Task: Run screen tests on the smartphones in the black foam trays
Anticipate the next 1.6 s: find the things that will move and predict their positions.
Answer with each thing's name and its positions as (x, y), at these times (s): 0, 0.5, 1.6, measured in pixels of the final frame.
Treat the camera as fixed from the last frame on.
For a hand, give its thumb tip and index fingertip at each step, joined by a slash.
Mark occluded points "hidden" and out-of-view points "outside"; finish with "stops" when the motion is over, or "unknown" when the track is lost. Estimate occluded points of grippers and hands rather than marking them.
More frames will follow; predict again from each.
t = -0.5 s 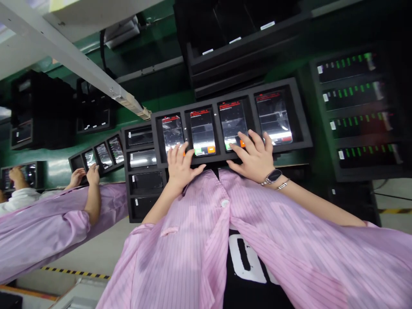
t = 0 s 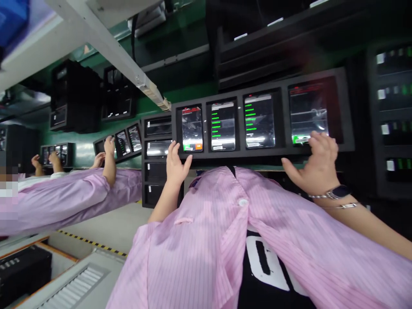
right hand: (278, 162)/(306, 139) (279, 158)/(298, 136) (273, 154)/(282, 136)

